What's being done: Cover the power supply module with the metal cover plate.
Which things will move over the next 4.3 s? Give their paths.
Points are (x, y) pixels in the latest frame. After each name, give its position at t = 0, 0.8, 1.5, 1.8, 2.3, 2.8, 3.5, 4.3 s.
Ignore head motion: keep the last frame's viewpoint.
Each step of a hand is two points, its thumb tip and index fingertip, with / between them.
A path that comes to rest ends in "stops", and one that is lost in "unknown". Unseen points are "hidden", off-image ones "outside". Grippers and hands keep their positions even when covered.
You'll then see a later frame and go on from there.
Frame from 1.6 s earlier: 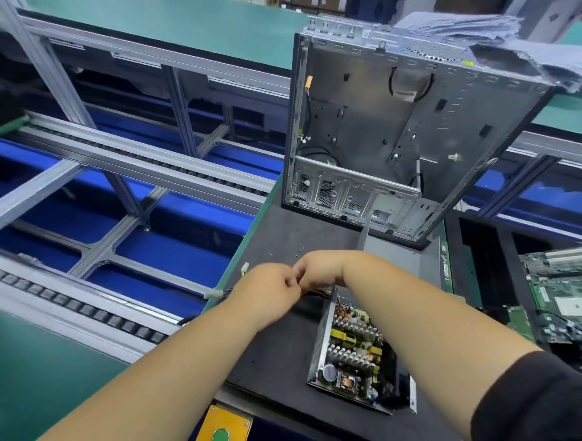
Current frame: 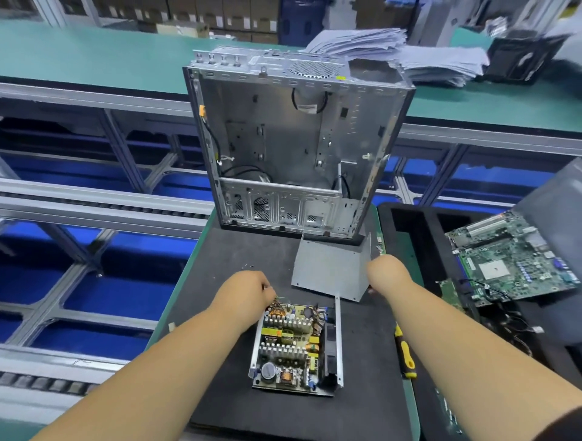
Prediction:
power supply module with cables: (296, 347) (297, 352) (297, 352) (297, 352) (297, 352) (297, 352) (291, 366) (290, 380)
grey metal cover plate: (332, 267) (330, 244) (368, 240) (375, 237) (369, 252) (314, 249) (298, 318) (285, 335)
left hand: (267, 286)/(267, 290) (275, 249)/(278, 253) (312, 263)/(321, 267) (316, 265)/(333, 265) (303, 267)/(323, 262) (255, 283)/(257, 273) (263, 304)/(266, 293) (266, 307)/(267, 293)
right hand: (371, 264)/(370, 272) (423, 184)/(395, 204) (441, 217)/(415, 235) (466, 204)/(393, 234) (424, 217)/(340, 239) (331, 253)/(336, 215) (319, 355)/(282, 256) (310, 380)/(263, 275)

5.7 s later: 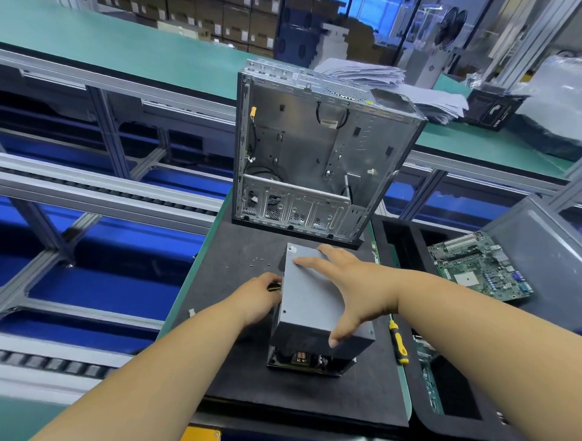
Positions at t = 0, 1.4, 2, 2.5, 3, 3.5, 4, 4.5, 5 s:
power supply module with cables: (307, 356) (306, 357) (305, 361) (309, 345) (312, 341) (310, 338) (317, 325) (336, 288) (333, 296)
grey metal cover plate: (318, 300) (323, 300) (318, 309) (316, 314) (315, 316) (313, 319) (317, 317) (334, 280) (331, 289)
left hand: (285, 290)/(284, 278) (286, 292)/(283, 271) (285, 292)/(284, 277) (287, 283)/(284, 284) (278, 275)/(279, 283) (289, 286)/(280, 292) (290, 288)/(283, 292) (307, 266)/(302, 264) (308, 261)/(309, 252)
right hand: (331, 345)/(295, 257) (337, 339)/(297, 258) (333, 353)/(295, 267) (327, 362)/(296, 274) (326, 362)/(292, 278) (313, 346)/(302, 272) (342, 284)/(359, 300) (365, 270)/(371, 274) (362, 271)/(359, 266)

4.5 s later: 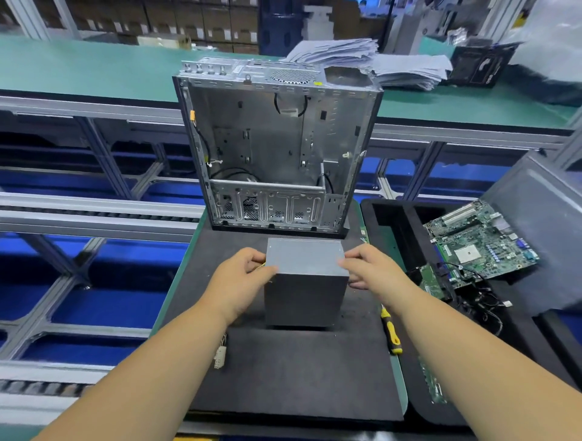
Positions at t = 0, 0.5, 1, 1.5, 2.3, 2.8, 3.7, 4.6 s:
power supply module with cables: (305, 286) (306, 294) (306, 293) (298, 303) (321, 276) (339, 265) (338, 297) (324, 294)
grey metal cover plate: (305, 277) (306, 286) (306, 285) (293, 289) (323, 276) (339, 270) (342, 289) (324, 286)
left hand: (274, 266)/(269, 265) (278, 261)/(279, 250) (274, 256)/(279, 252) (276, 256)/(279, 251) (291, 276)/(273, 293) (319, 276)/(312, 254) (337, 309)/(331, 249) (293, 266)/(297, 257)
right hand: (335, 263)/(345, 266) (336, 263)/(332, 258) (335, 261)/(330, 261) (287, 310)/(287, 245) (326, 277)/(339, 235) (363, 268)/(365, 231) (349, 260)/(350, 264) (349, 262)/(346, 260)

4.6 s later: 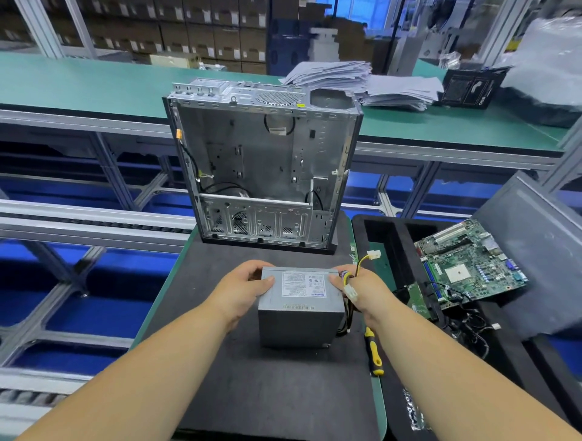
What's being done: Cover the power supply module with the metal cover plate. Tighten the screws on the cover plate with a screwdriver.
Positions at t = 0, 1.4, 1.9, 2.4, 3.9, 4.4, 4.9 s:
yellow and black screwdriver: (373, 347) (373, 347) (373, 347) (373, 349) (292, 260) (288, 254) (283, 265)
left hand: (272, 282)/(277, 272) (278, 282)/(277, 294) (276, 278)/(264, 300) (275, 289)/(260, 314) (235, 276)/(235, 281) (196, 267)/(197, 263) (240, 284)/(243, 283)
right hand: (330, 278)/(327, 277) (359, 239)/(356, 240) (367, 289)/(365, 295) (358, 335)/(382, 332) (296, 267)/(298, 264) (296, 258)/(292, 255) (291, 263)/(287, 265)

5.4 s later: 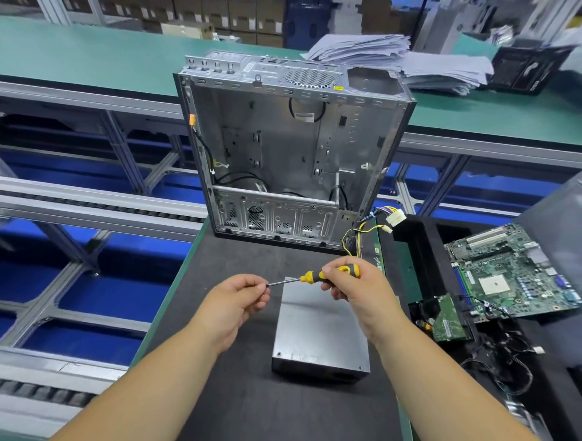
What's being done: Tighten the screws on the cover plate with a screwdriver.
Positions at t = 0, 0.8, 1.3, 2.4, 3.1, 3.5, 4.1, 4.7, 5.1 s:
yellow and black screwdriver: (320, 275) (333, 236) (308, 240) (295, 249) stops
small screw: (267, 286) (298, 265) (287, 275) stops
left hand: (262, 288)/(267, 285) (294, 288)/(293, 262) (294, 289)/(293, 276) (295, 284)/(292, 279) stops
right hand: (325, 269)/(323, 272) (333, 221)/(345, 238) (302, 230)/(323, 239) (291, 227)/(307, 229) (291, 228)/(292, 218) (294, 231)/(294, 221) (286, 228)/(292, 216) (289, 223)/(306, 229) (286, 221)/(308, 231)

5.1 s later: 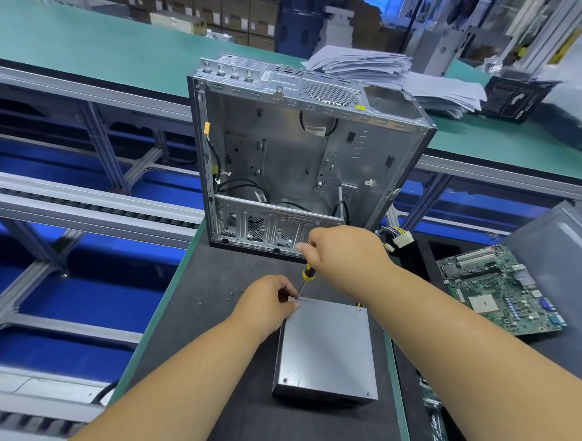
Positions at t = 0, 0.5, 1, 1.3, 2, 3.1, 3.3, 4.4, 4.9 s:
right hand: (299, 240)/(321, 251) (304, 241)/(308, 231) (300, 248)/(329, 259) (302, 242)/(310, 243) (307, 248)/(312, 251) (295, 248)/(312, 250) (303, 251)/(303, 238) (308, 254)/(314, 248) (304, 247)/(316, 252)

